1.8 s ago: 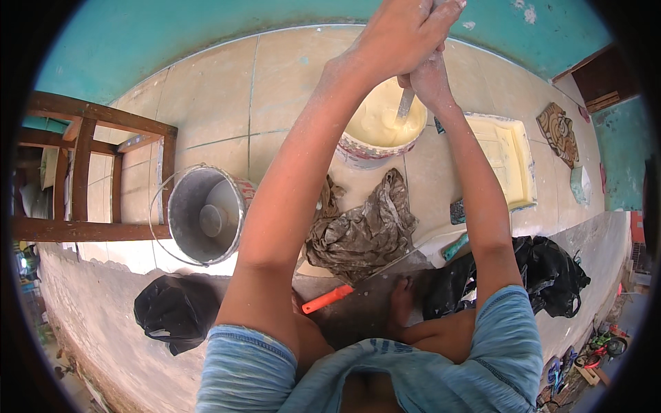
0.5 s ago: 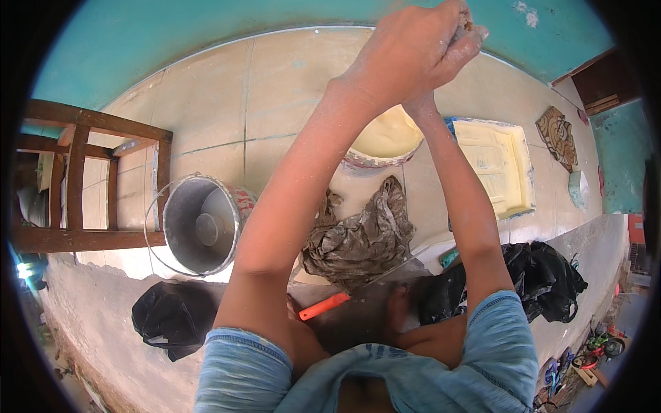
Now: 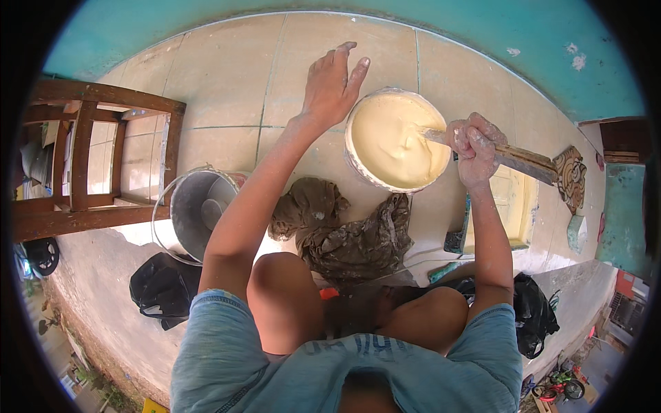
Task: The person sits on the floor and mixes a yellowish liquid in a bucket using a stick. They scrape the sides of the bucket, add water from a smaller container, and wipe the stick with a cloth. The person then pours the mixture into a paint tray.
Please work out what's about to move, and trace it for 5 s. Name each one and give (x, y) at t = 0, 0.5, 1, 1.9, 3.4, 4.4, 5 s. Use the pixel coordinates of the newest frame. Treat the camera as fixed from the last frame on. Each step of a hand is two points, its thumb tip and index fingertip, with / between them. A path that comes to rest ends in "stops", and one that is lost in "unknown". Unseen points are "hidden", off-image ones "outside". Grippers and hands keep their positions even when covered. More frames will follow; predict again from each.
long wooden stirring stick: (491, 153) (501, 169) (473, 157) (481, 143) (468, 152) (488, 149) (490, 179)
red and white bucket of yellow paint: (398, 141) (398, 141) (398, 141) (398, 141) (392, 138) (388, 132) (388, 133)
left hand: (371, 62)/(354, 42) (354, 93)/(331, 71) (339, 93)/(326, 69) (341, 100)/(324, 72) (337, 90)/(321, 69) (337, 83)/(324, 67) (336, 84)/(323, 68)
right hand: (472, 128)/(470, 143) (493, 148)/(484, 170) (428, 138)/(426, 158) (446, 118)/(443, 135) (463, 93)/(460, 97) (451, 100)/(453, 126) (453, 123)/(448, 145)

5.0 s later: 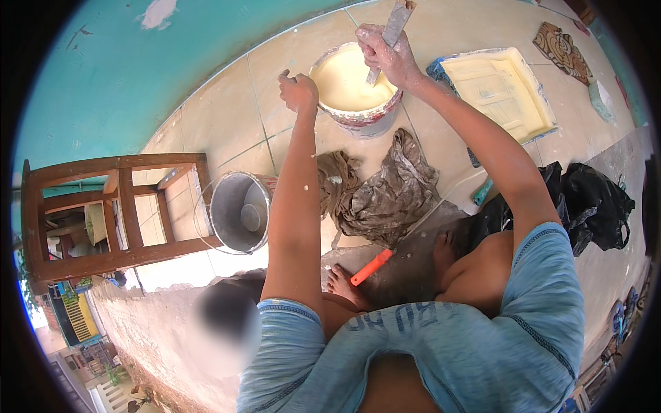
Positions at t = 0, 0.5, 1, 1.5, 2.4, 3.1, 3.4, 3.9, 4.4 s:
long wooden stirring stick: (389, 39) (417, 110) (417, 110) (417, 110) (417, 110) (402, 39) (360, 50) (380, 63) (395, 62)
paint-stained grey-brown rag: (390, 194) (390, 194) (374, 212) (371, 216) (387, 204) stops
left hand: (299, 78)/(286, 73) (302, 129)/(290, 115) (315, 155)/(303, 143) (316, 155)/(306, 144) (304, 145)/(296, 140) (315, 119)/(318, 115) (318, 117)/(324, 109) (344, 107)/(329, 101) (344, 106)/(328, 101)
right hand: (355, 35)/(370, 52) (395, 117)/(406, 83) (386, 206)/(381, 192) (374, 220)/(358, 205) (370, 242)/(355, 212) (381, 54)/(386, 55) (346, 64)/(354, 65) (369, 63)/(373, 67) (382, 63)/(385, 68)

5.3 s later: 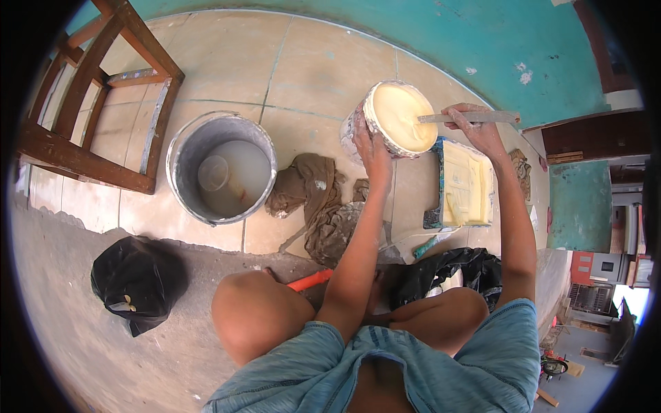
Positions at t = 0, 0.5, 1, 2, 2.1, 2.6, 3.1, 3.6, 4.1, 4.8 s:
long wooden stirring stick: (467, 118) (447, 100) (471, 118) (474, 117) (469, 121) (462, 110) (457, 110) (457, 113) (455, 115) (462, 117)
left hand: (379, 131)/(362, 114) (378, 131)/(362, 115) (376, 137)/(368, 129) (374, 140)/(371, 135) (375, 140)/(371, 135) (375, 142)/(373, 139) stops
right hand: (453, 111)/(449, 112) (431, 99)/(425, 103) (457, 115)/(453, 120) (458, 112)/(454, 117) (454, 118)/(449, 123) (446, 105)/(443, 110) (441, 105)/(436, 107) (443, 105)/(436, 108) (445, 105)/(437, 111) (444, 111)/(441, 117)

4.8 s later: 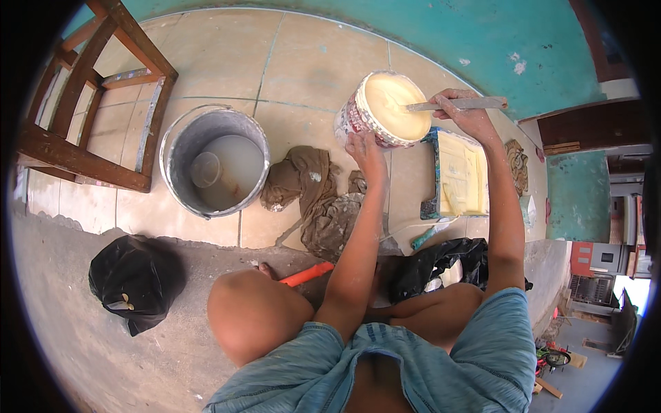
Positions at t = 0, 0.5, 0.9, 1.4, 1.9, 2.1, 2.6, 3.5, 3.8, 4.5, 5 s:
long wooden stirring stick: (454, 104) (455, 107) (449, 104) (462, 123) (497, 124) (515, 124) (498, 117) (444, 99) (434, 89) (456, 95) (454, 102)
left hand: (370, 134)/(366, 132) (373, 143)/(359, 133) (386, 149)/(365, 133) (384, 148)/(362, 127) (383, 146)/(362, 128) (383, 146)/(362, 127) (372, 140)/(358, 124) stops
right hand: (437, 99)/(434, 105) (440, 99)/(435, 103) (437, 95)/(429, 101) (463, 112)/(452, 116) (542, 132)/(529, 130) (567, 140)/(553, 136) (488, 107)/(478, 114) (429, 95)/(423, 104) (419, 86)/(417, 90) (439, 91)/(436, 99) (435, 96)/(432, 103)

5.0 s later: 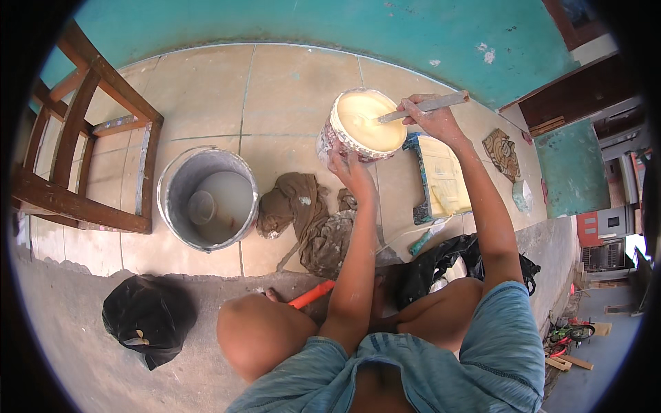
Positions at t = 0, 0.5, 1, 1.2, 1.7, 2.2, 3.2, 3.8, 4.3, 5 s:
long wooden stirring stick: (423, 106) (427, 109) (426, 109) (428, 112) (426, 110) (422, 104) (433, 113) (436, 120) (457, 117) (476, 105)
paint-stained grey-brown rag: (329, 243) (329, 243) (329, 243) (329, 243) (329, 243) (329, 243) (329, 243) (329, 243) (336, 241) (353, 241)
left hand: (354, 153)/(339, 141) (353, 154)/(338, 142) (351, 155)/(338, 141) (352, 155)/(341, 143) (351, 155)/(336, 140) (347, 153)/(331, 139) (374, 182)/(344, 171) (386, 211)/(381, 192) (358, 216)/(360, 207) (353, 212)/(352, 205)
right hand: (404, 104)/(404, 112) (410, 102)/(407, 110) (410, 102)/(405, 109) (412, 107)/(409, 117) (409, 108)/(407, 120) (408, 104)/(406, 115) (415, 109)/(412, 118) (429, 112)/(422, 121) (500, 114)/(487, 112) (516, 108)/(500, 103)

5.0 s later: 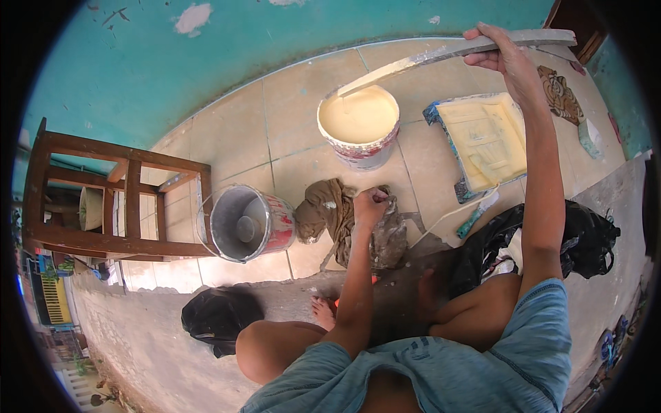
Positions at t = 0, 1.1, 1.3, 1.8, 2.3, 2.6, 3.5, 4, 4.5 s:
long wooden stirring stick: (449, 50) (391, 66) (400, 62) (412, 73) (341, 55) (286, 99) (293, 129) (293, 129) (303, 85)
red and white bucket of yellow paint: (358, 125) (358, 125) (358, 125) (358, 125) (359, 121) (361, 125) (365, 126) (413, 126) (443, 118)
left hand: (386, 204)/(384, 198) (313, 156)/(318, 153) (312, 149)/(320, 147) (366, 100)/(344, 74) (359, 52)/(356, 46) (292, 87)/(284, 82) (315, 144)/(326, 142) (357, 134)/(365, 132) (405, 91)/(401, 109)
right hand: (486, 28)/(470, 33) (377, 70)/(386, 77) (372, 77)/(381, 79) (392, 103)/(380, 96) (395, 94)/(387, 94) (349, 88)/(353, 93) (340, 72)/(350, 97) (400, 67)/(417, 90) (442, 57)/(451, 85)

